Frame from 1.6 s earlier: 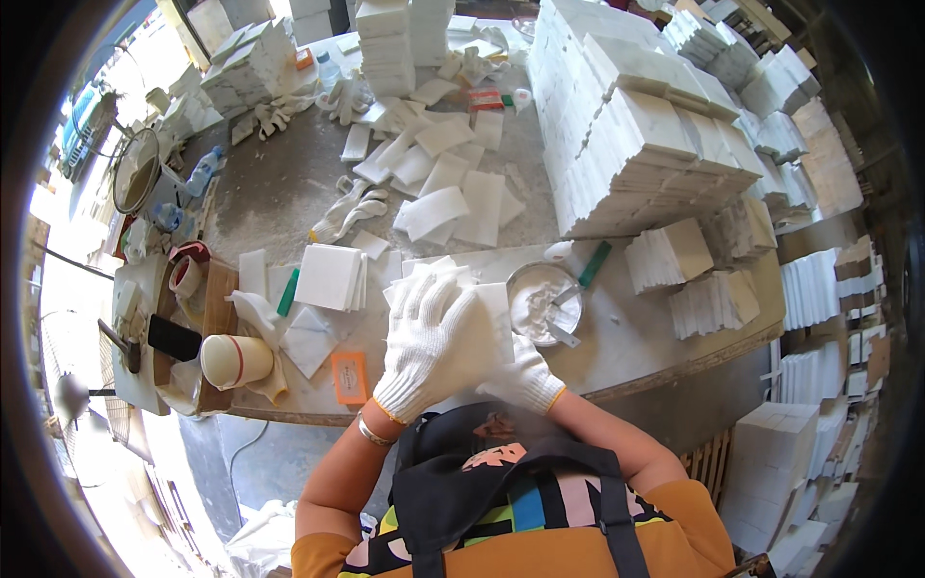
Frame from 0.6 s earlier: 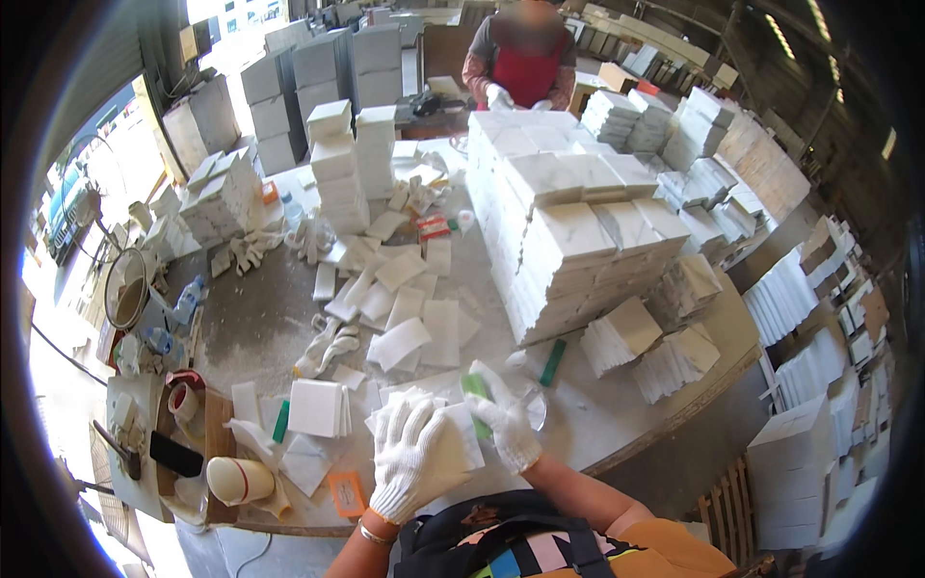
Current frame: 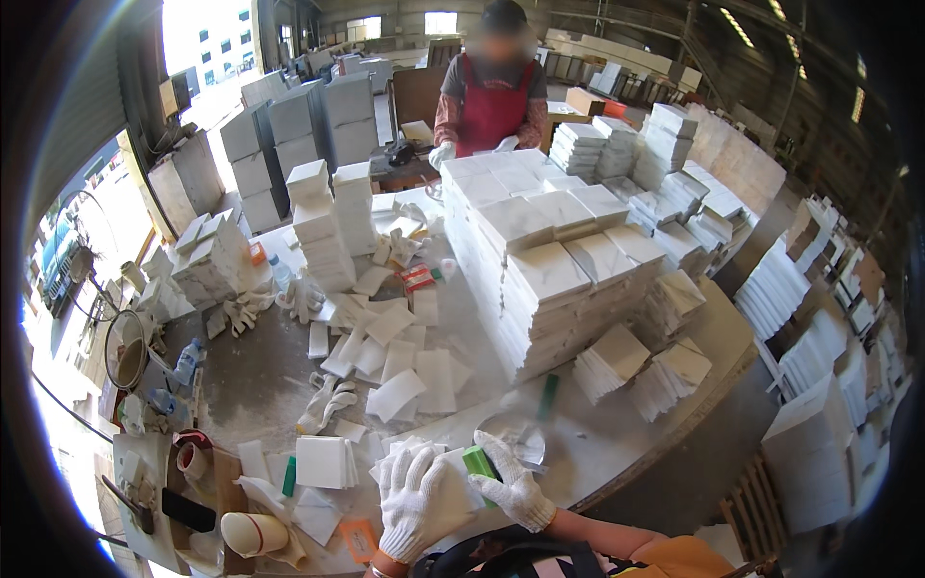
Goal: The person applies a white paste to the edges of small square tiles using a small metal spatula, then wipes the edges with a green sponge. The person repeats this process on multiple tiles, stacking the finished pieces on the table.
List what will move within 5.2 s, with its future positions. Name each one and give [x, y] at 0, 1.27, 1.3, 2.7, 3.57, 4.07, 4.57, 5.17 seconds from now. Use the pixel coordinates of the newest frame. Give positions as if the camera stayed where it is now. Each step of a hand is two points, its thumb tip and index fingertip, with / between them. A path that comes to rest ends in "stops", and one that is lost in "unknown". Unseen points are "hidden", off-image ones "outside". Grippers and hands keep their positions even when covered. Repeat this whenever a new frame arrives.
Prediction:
green sponge block: [481, 471] [473, 474] [472, 471] [478, 443] [472, 449] [468, 469] [474, 461] [480, 464]
right hand: [474, 479]/[480, 437] [469, 480]/[473, 434] [469, 483]/[473, 436] [469, 453]/[474, 407] [465, 453]/[469, 416] [460, 469]/[464, 428] [466, 462]/[471, 423] [469, 464]/[471, 425]

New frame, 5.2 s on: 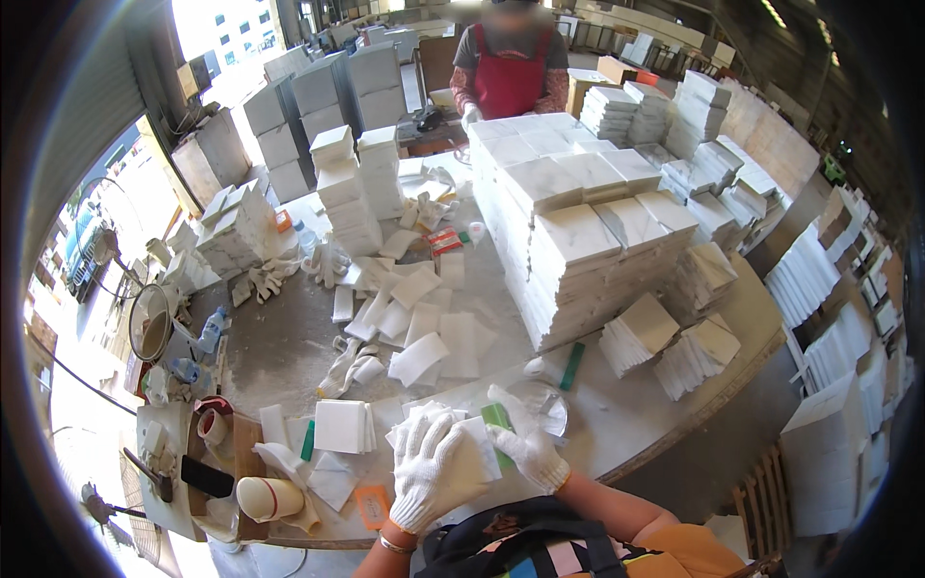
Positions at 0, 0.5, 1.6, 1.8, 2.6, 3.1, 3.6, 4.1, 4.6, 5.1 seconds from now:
green sponge block: [500, 432] [492, 440] [521, 453] [522, 464] [494, 441] [493, 432] [489, 432] [509, 485] [505, 483] [500, 481]
left hand: [483, 481]/[462, 432] [485, 483]/[463, 430] [486, 472]/[462, 418] [473, 474]/[474, 412] [472, 479]/[460, 427] [471, 480]/[463, 429] [472, 475]/[462, 428] [481, 480]/[458, 423] [476, 476]/[455, 421] [477, 470]/[451, 418]
right hand: [489, 432]/[493, 391] [487, 439]/[491, 396] [537, 436]/[493, 423] [544, 446]/[500, 429] [500, 436]/[497, 396] [500, 428]/[498, 393] [495, 431]/[491, 390] [511, 463]/[503, 440] [482, 470]/[486, 415] [503, 444]/[510, 399]

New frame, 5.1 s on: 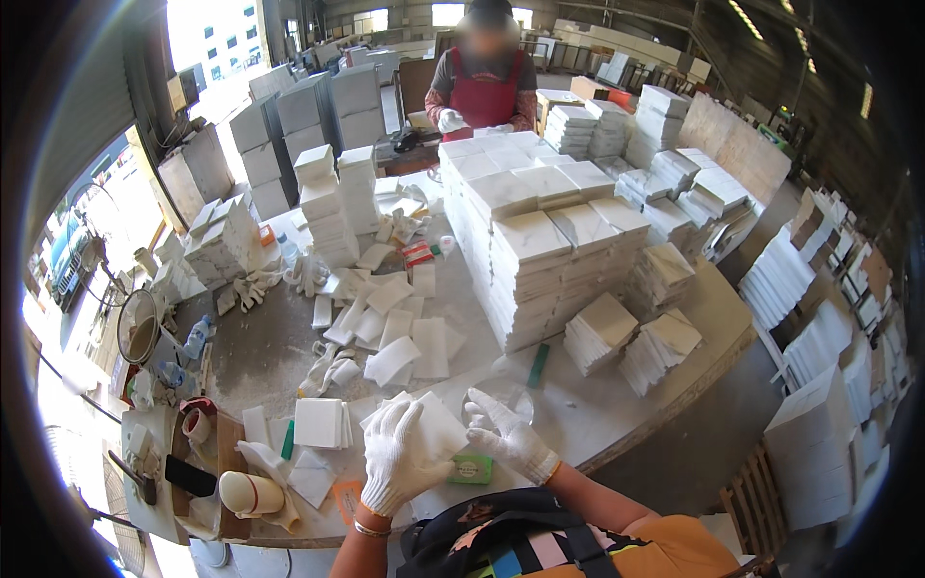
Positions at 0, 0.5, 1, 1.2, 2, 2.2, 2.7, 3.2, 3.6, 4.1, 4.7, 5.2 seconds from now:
white square marble tile: [431, 432] [482, 434] [515, 442] [529, 436] [512, 449] [517, 455] [520, 451] [512, 454] [500, 453] [500, 453] [500, 457] [492, 454]
left hand: [446, 460]/[419, 408] [499, 475]/[455, 408] [522, 481]/[500, 414] [547, 470]/[527, 403] [501, 452]/[505, 435] [506, 456]/[508, 439] [511, 449]/[517, 436] [504, 450]/[506, 438] [495, 452]/[495, 441] [493, 453]/[492, 440] [487, 454]/[490, 445] [479, 450]/[482, 441]
right hand: [469, 435]/[476, 394] [548, 396]/[537, 372] [529, 437]/[514, 407] [542, 439]/[532, 398] [533, 433]/[536, 391] [556, 392]/[550, 369] [538, 423]/[531, 414] [557, 401]/[551, 402] [563, 408]/[566, 401] [536, 404]/[536, 403] [545, 414]/[543, 413] [541, 441]/[550, 428]

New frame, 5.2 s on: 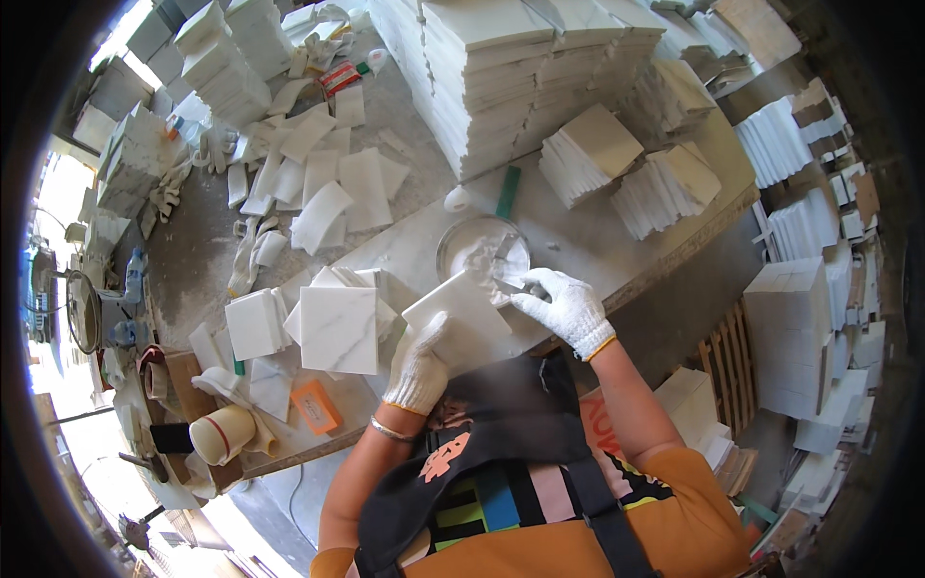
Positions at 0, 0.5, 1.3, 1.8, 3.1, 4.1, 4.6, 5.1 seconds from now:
right hand: [518, 297]/[527, 278] [530, 278]/[526, 268] [536, 273]/[528, 263] [529, 278]/[521, 265] stops

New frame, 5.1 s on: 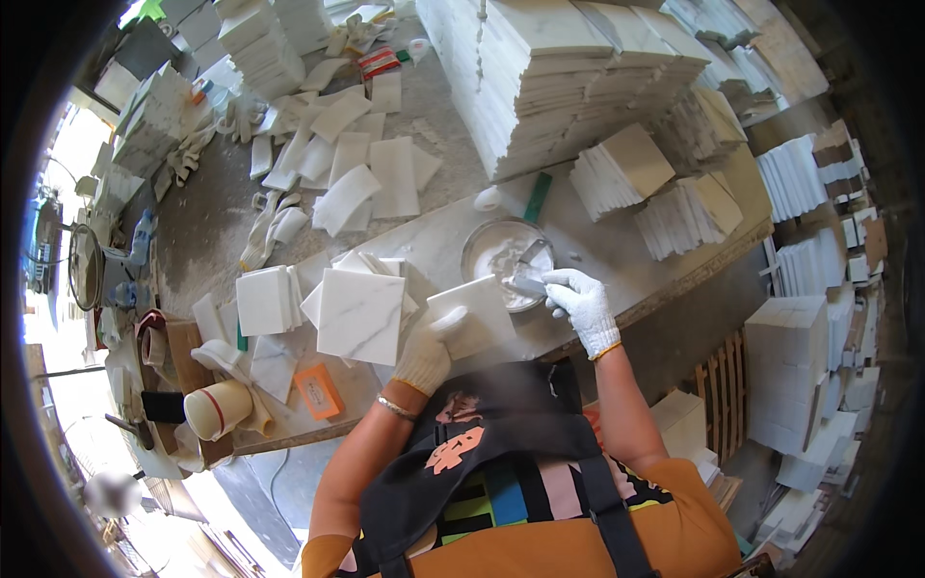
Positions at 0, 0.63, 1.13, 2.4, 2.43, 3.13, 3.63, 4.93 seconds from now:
small white glue bottle: [488, 198] [488, 198] [488, 198] [488, 198] [488, 198] [490, 207] [492, 205] [546, 267]
right hand: [550, 286]/[542, 278] [547, 283]/[541, 269] [547, 289]/[539, 275] [559, 233]/[564, 214] [557, 227]/[562, 206] [494, 225]/[487, 191] [489, 222]/[484, 200] [536, 286]/[536, 258]

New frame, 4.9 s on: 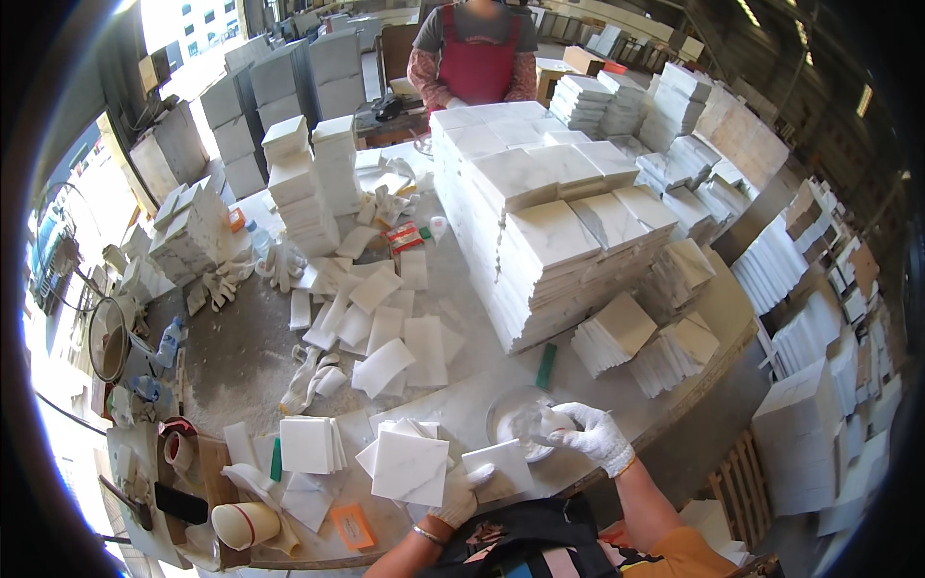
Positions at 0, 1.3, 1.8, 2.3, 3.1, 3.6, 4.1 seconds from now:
small white glue bottle: [556, 422] [574, 444] [572, 441] [564, 442] stops
right hand: [549, 438]/[547, 415] [567, 455]/[566, 431] [565, 451]/[563, 433] [561, 449]/[559, 434] stops

